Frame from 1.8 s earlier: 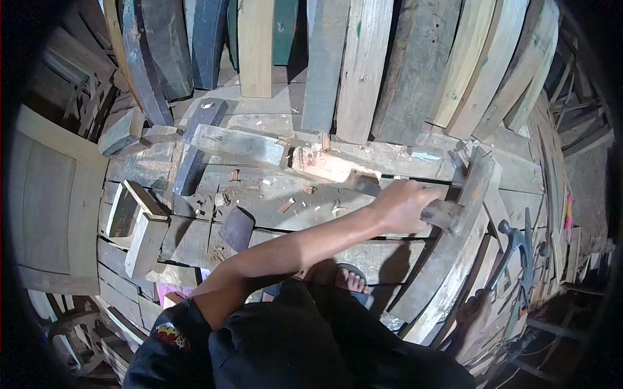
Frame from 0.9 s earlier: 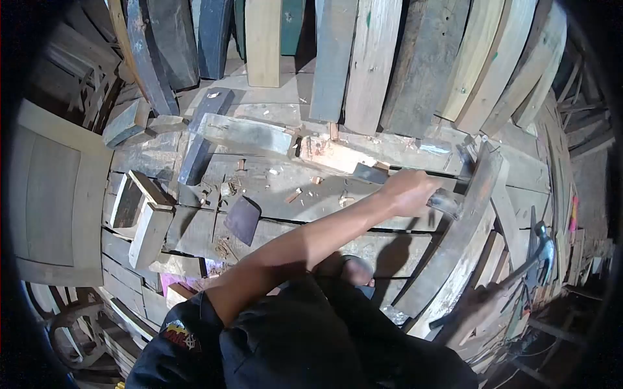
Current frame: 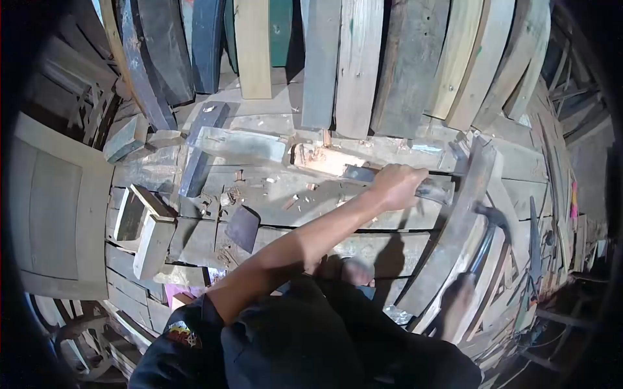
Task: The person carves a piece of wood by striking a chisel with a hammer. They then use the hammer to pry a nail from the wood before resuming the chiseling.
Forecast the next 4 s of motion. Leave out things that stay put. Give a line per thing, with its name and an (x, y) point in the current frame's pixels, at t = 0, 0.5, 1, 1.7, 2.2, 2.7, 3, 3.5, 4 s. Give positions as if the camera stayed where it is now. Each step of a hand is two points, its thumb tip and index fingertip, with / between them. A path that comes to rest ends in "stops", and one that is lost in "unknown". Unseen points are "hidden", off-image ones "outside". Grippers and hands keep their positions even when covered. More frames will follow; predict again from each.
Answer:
wide chisel with wooden handle: (397, 183) (365, 177) (402, 172) (404, 174) (404, 170) stops
claw hammer: (479, 255) (467, 253) (503, 255) (492, 243) (507, 253) (517, 259) (492, 241) (480, 238) (469, 233)
left hand: (417, 197)/(416, 182) (383, 187)/(388, 175) (419, 185)/(423, 168) (421, 185)/(427, 170) (421, 179)/(424, 166) (419, 181)/(423, 168) (416, 180)/(420, 167) stops
right hand: (470, 275)/(457, 285) (460, 273)/(445, 280) (492, 279)/(481, 277) (479, 260)/(466, 268) (493, 263)/(479, 269) (508, 270)/(494, 268) (482, 261)/(469, 269) (474, 260)/(459, 265) (464, 254)/(450, 261)

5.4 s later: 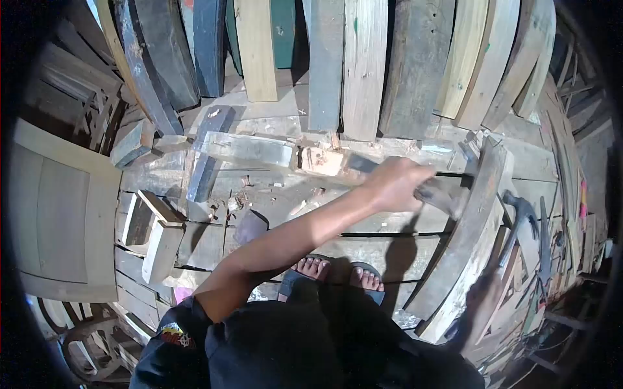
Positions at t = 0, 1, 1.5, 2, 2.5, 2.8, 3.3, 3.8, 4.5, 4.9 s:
wide chisel with wooden handle: (401, 184) (267, 134) (281, 120) (312, 146) (322, 149) (316, 149) (349, 144) (381, 178) (370, 173) (369, 174)
claw hammer: (505, 251) (410, 226) (364, 229) (367, 211) (369, 216) (368, 217) (362, 222) (361, 229) (358, 233) (421, 241)
left hand: (420, 196)/(424, 182) (263, 149)/(267, 122) (292, 134)/(289, 118) (319, 152)/(312, 144) (331, 162)/(320, 144) (317, 157)/(316, 149) (358, 154)/(354, 133) (399, 199)/(402, 176) (395, 192)/(394, 170) (392, 188)/(394, 172)
right hand: (499, 269)/(486, 273) (423, 247)/(433, 246) (391, 238)/(392, 232) (395, 212)/(391, 204) (382, 227)/(392, 215) (386, 230)/(392, 216) (373, 225)/(384, 227) (367, 241)/(376, 241) (366, 243)/(377, 243) (427, 252)/(420, 269)

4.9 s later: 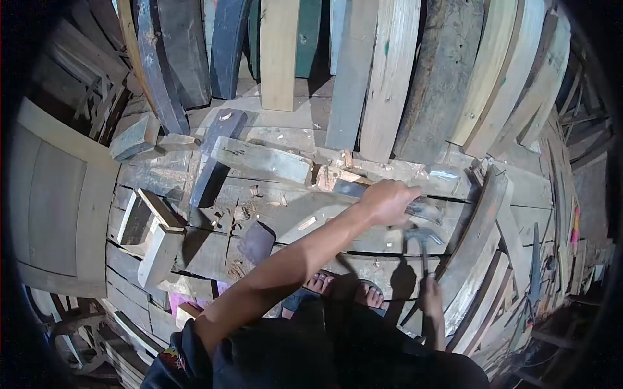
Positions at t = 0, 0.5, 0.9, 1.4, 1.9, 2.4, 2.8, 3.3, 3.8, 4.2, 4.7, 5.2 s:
claw hammer: (424, 263) (470, 260) (515, 272) (504, 273) (458, 261) (446, 255) (508, 284) (483, 258) (473, 257) (490, 275) (508, 289) (506, 284)
left hand: (407, 214)/(411, 199) (405, 214)/(410, 201) (404, 214)/(416, 195) (404, 212)/(407, 201) (402, 207)/(403, 192) (394, 210)/(399, 198) (395, 210)/(397, 198) (392, 217)/(398, 204) (402, 213)/(405, 205) (406, 214)/(407, 202) (404, 210)/(405, 203) (396, 213)/(401, 201)
right hand: (430, 273)/(422, 289) (468, 274)/(453, 280) (503, 279)/(495, 272) (495, 291)/(480, 283) (453, 281)/(442, 283) (442, 276)/(434, 274) (505, 293)/(489, 282) (477, 272)/(463, 272) (468, 276)/(453, 280) (476, 286)/(463, 278) (500, 293)/(486, 285) (503, 289)/(489, 287)

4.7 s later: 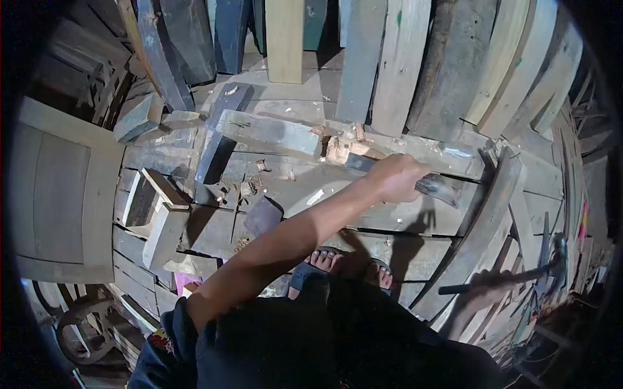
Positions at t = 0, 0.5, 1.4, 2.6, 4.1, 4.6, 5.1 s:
wide chisel with wooden handle: (401, 177) (399, 177) (405, 177) (413, 173) (419, 164) stops
claw hammer: (521, 277) (519, 271) (508, 247) (513, 262) (516, 257) (494, 230) (482, 224)
left hand: (419, 186)/(419, 178) (410, 188)/(415, 176) (418, 189)/(425, 177) (424, 184)/(431, 174) (430, 172)/(438, 160) (426, 172)/(437, 159) (425, 177)/(433, 164)
right hand: (513, 280)/(499, 271) (517, 277)/(502, 273) (505, 262)/(490, 262) (503, 278)/(492, 272) (515, 271)/(499, 271) (485, 254)/(477, 252) (482, 249)/(470, 253)

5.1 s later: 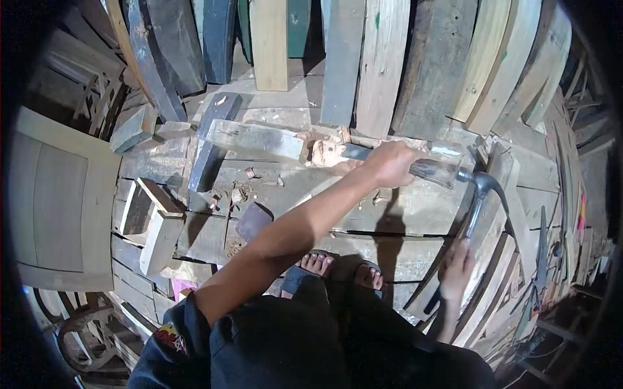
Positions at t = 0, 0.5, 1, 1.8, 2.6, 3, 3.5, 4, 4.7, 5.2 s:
wide chisel with wooden handle: (399, 163) (397, 165) (394, 162) (395, 157) (326, 137) (292, 122) (323, 142) (329, 141) (347, 157) (391, 163)
claw hammer: (471, 221) (479, 225) (501, 241) (480, 236) (389, 169) (386, 179) (385, 182) (383, 181) (385, 186) (440, 217)
left hand: (409, 177)/(417, 163) (410, 175)/(418, 161) (405, 175)/(417, 159) (411, 174)/(412, 157) (331, 151)/(323, 144) (309, 135)/(303, 132) (329, 152)/(325, 141) (327, 154)/(328, 144) (361, 167)/(360, 155) (407, 174)/(407, 165)
right hand: (472, 246)/(460, 251) (477, 243)/(469, 243) (492, 251)/(480, 249) (481, 250)/(466, 261) (399, 180)/(397, 202) (395, 191)/(397, 206) (393, 194)/(394, 209) (393, 195)/(390, 208) (391, 196)/(390, 209) (440, 230)/(432, 247)

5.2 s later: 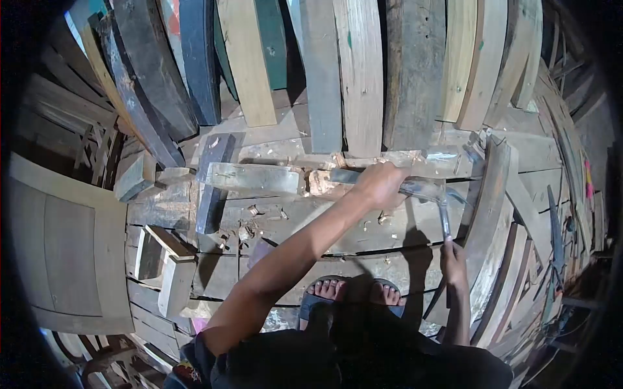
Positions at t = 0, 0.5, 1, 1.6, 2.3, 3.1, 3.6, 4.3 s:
wide chisel with wooden handle: (386, 183) (386, 179) (384, 179) (384, 182) (367, 220) (356, 268) (333, 258) (336, 257)
claw hammer: (445, 224) (505, 221) (501, 222) (495, 239) (478, 227) (454, 236) (445, 235) (444, 235)
left hand: (403, 191)/(402, 181) (400, 185)/(401, 174) (402, 189)/(399, 173) (400, 192)/(397, 180) (389, 244)/(393, 221) (373, 281)/(374, 279) (347, 274)/(344, 270) (347, 273)/(347, 267)
right hand: (447, 237)/(441, 255) (504, 229)/(485, 239) (497, 234)/(481, 246) (487, 246)/(475, 257) (469, 243)/(462, 247) (449, 249)/(445, 261) (446, 249)/(439, 262) (445, 250)/(438, 265)

